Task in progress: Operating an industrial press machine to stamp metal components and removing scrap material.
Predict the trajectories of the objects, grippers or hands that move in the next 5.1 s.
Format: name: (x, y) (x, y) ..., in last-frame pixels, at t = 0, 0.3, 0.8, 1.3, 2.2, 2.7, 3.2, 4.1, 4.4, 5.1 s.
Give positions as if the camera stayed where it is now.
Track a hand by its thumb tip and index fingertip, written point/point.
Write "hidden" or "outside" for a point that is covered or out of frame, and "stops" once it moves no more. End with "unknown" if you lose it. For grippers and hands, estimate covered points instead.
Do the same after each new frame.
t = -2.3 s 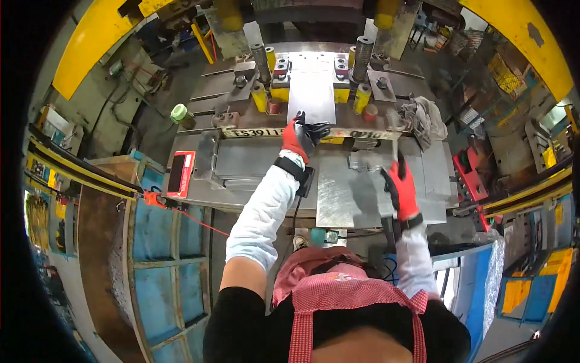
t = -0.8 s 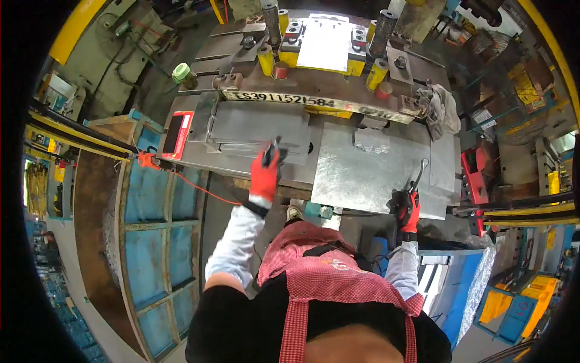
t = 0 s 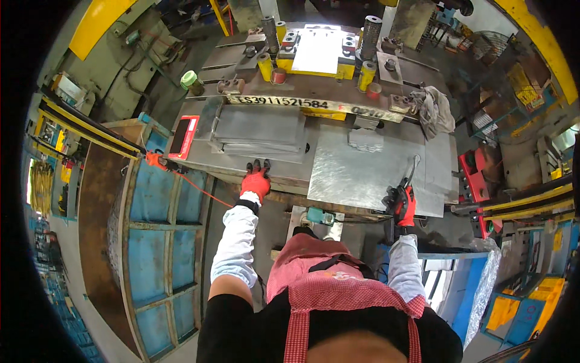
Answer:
metal pickup wand with round tip: (412, 172) (412, 173) (413, 172) (413, 172) (336, 47) (386, 144) (400, 144) (336, 57) (348, 60) (405, 172)
rectangular metal sheet: (318, 49) (318, 49) (318, 49) (318, 49) (318, 49) (320, 53) (276, 99) (317, 58) (313, 61) (317, 58)
small stamped metal part: hidden hidden hidden hidden (316, 30) (367, 121) (363, 135) hidden hidden hidden
left hand: (267, 180)/(267, 167) (268, 179)/(267, 166) (267, 178)/(268, 165) (269, 176)/(269, 162) (310, 106)/(316, 103) (315, 70)/(324, 71) (248, 94)/(252, 88) (298, 92)/(319, 95) (298, 87)/(318, 88) (293, 84)/(309, 85)
right hand: (401, 188)/(402, 188) (402, 188)/(402, 186) (401, 188)/(403, 187) (404, 189)/(403, 187) (346, 74)/(344, 63) (382, 175)/(387, 159) (387, 182)/(398, 159) (345, 80)/(341, 75) (355, 86)/(356, 76) (396, 191)/(400, 181)

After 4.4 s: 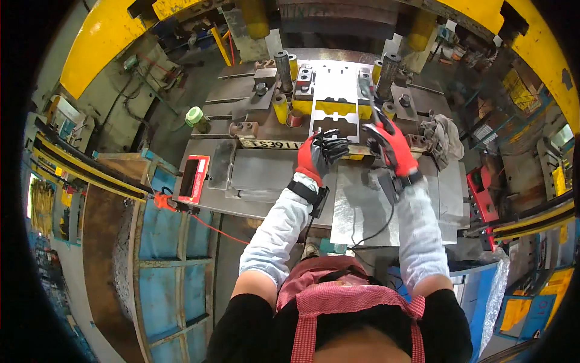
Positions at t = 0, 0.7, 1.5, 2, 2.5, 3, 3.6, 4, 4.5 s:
metal pickup wand with round tip: (372, 102) (422, 206) (423, 207) (423, 206) (423, 207) (370, 100) (412, 190) (410, 207) (395, 188)
rectangular metal sheet: (335, 103) (339, 99) (339, 100) (340, 99) (341, 98) (337, 100) (331, 124) (273, 229) (99, 262)
small stamped metal part: hidden hidden hidden hidden hidden (339, 75) (393, 169) hidden hidden
left hand: (319, 130)/(340, 131) (315, 127)/(330, 127) (315, 127)/(331, 127) (316, 126)/(333, 126) (315, 124)/(329, 127) (316, 129)/(336, 132) (301, 161)/(308, 157) (237, 268)/(235, 260) (151, 254)/(157, 247)
right hand: (380, 131)/(379, 118) (414, 225)/(417, 215) (416, 226)/(416, 219) (416, 224)/(417, 217) (418, 224)/(417, 218) (376, 135)/(373, 121) (413, 209)/(411, 195) (406, 211)/(402, 208) (396, 212)/(396, 198)

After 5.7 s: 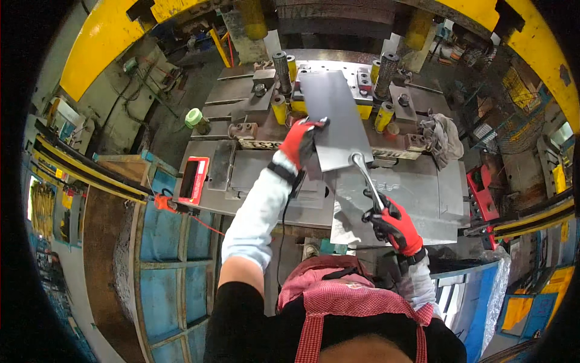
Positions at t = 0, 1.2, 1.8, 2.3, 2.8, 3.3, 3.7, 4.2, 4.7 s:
metal pickup wand with round tip: (368, 180) (414, 201) (418, 203) (420, 204) (419, 204) (420, 204) (363, 97) (408, 168) (404, 193)
rectangular metal sheet: (334, 118) (333, 102) (330, 100) (332, 100) (334, 101) (336, 101) (333, 100) (330, 109) (331, 88)
small stamped metal part: hidden hidden hidden hidden hidden hidden (337, 74) (389, 136) (382, 176)
left hand: (320, 121)/(327, 122) (319, 123)/(329, 122) (316, 123)/(322, 118) (317, 123)/(325, 119) (324, 125)/(330, 121) (321, 123)/(329, 120) (318, 125)/(331, 124) (317, 134)/(334, 140) (321, 106)/(334, 108)
right hand: (378, 216)/(371, 197) (410, 216)/(411, 207) (407, 221)/(410, 211) (409, 221)/(411, 219) (408, 219)/(411, 218) (410, 224)/(414, 212) (367, 126)/(366, 123) (406, 191)/(406, 175) (401, 213)/(399, 210)

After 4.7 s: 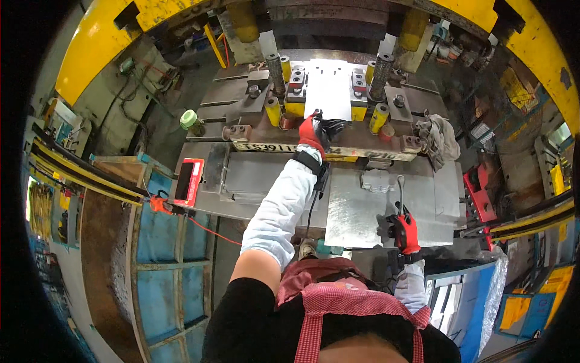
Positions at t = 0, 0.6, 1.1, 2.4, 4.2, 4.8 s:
metal pickup wand with round tip: (401, 195) (419, 207) (420, 207) (419, 206) (422, 209) (414, 171)
left hand: (318, 108)/(331, 110) (283, 209)/(273, 195) (342, 142)/(346, 114) (280, 225)/(275, 210) (280, 224)/(276, 212) (284, 227)/(278, 213)
right hand: (397, 215)/(395, 212) (411, 223)/(411, 221) (411, 223)/(411, 220) (411, 222)/(410, 218) (412, 224)/(411, 220) (404, 203)/(410, 186)

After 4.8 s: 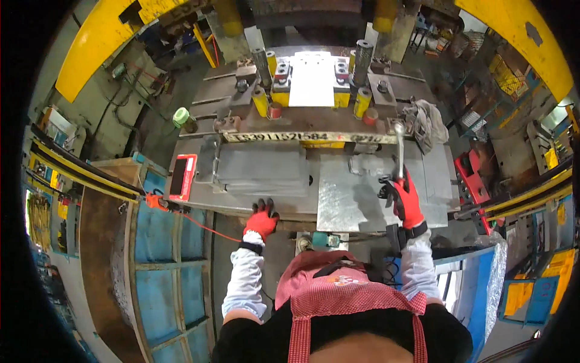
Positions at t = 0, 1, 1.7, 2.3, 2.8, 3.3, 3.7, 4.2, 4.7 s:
metal pickup wand with round tip: (401, 152) (383, 181) (350, 177) (336, 87) (392, 173) (408, 193) stops
rectangular metal sheet: (312, 80) (314, 81) (318, 176) (314, 92) stops
small stamped metal part: (312, 62) (368, 163) stops
left hand: (277, 215)/(271, 203) (307, 113)/(309, 106) (292, 133)/(298, 128) (295, 116)/(316, 115) (296, 115)/(314, 116) (292, 114)/(306, 113) stops
right hand: (393, 183)/(397, 167) (383, 201)/(381, 192) (365, 212)/(362, 181) (340, 100)/(339, 101) (391, 193)/(394, 179) (403, 207)/(402, 201) stops

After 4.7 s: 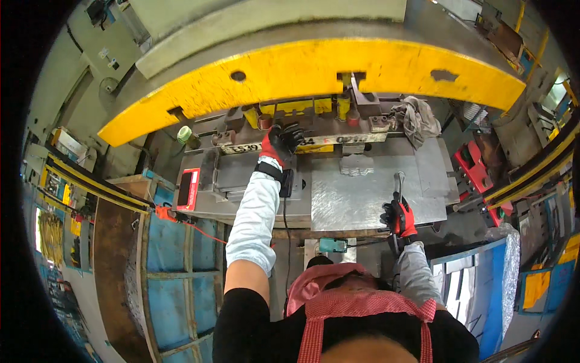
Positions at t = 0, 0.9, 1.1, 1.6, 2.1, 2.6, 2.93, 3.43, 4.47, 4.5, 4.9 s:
metal pickup wand with round tip: (401, 188) (304, 83) (302, 80) (373, 187) (372, 181) (300, 154) (299, 176) (328, 166) (371, 160) (379, 164) (398, 180)
rectangular metal sheet: (295, 98) (294, 100) (287, 105) (245, 203) (110, 264) hidden hidden hidden hidden hidden hidden
rectangular metal sheet: (238, 171) (238, 171) (238, 171) (238, 171) (238, 171) (238, 171) (248, 170) (289, 115) (295, 101) stops
left hand: (275, 122)/(294, 122) (285, 125)/(302, 126) (280, 136)/(293, 134) (229, 247)/(231, 240) (135, 260)/(140, 254) (277, 216)/(288, 212) (257, 188)/(270, 179) (287, 146)/(296, 140) (284, 127)/(295, 127) (284, 126)/(295, 126) (282, 126)/(291, 122)
right hand: (396, 202)/(396, 198) (314, 103)/(308, 100) (316, 101)/(311, 95) (382, 192)/(380, 186) (374, 190)/(374, 183) (314, 174)/(313, 165) (319, 194)/(317, 180) (343, 198)/(337, 183) (366, 182)/(368, 166) (375, 187)/(378, 172) (391, 195)/(391, 196)

